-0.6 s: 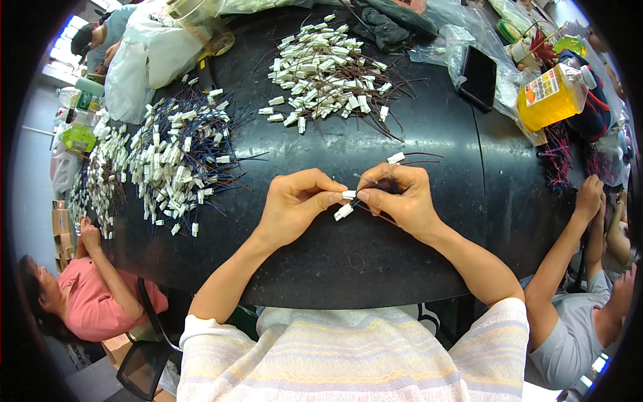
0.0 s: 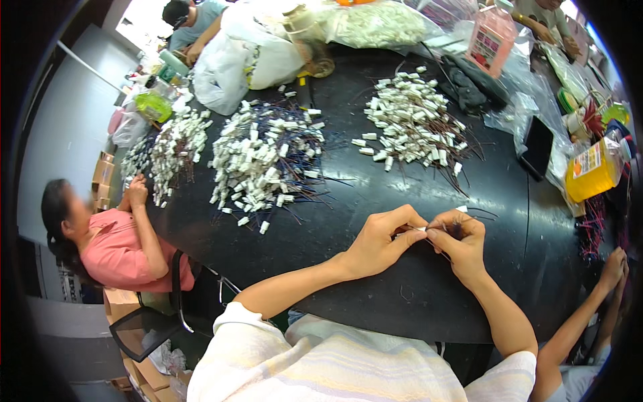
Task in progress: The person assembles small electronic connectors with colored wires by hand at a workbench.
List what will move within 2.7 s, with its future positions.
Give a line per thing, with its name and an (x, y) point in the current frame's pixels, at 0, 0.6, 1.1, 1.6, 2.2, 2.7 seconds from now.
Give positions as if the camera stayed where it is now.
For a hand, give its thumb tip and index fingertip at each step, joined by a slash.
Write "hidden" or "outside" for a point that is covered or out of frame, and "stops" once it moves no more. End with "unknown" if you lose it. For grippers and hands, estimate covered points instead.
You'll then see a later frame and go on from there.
bundle of thin colored wires: (449, 230) (503, 190) (453, 223) (446, 228) (446, 230) (440, 232)
small white wired connector: (421, 229) (474, 202) hidden hidden hidden hidden
small white wired connector: hidden (399, 160) (417, 219) (407, 222) (406, 226) (413, 228)
left hand: (419, 233)/(419, 226) (392, 180)/(405, 166) (414, 221)/(413, 215) (404, 222)/(405, 219) (403, 226)/(405, 222) (411, 219)/(415, 215)
right hand: (430, 231)/(431, 226) (493, 182)/(491, 185) (441, 223)/(446, 223) (435, 235)/(440, 232) (434, 237)/(439, 234) (426, 239)/(430, 234)

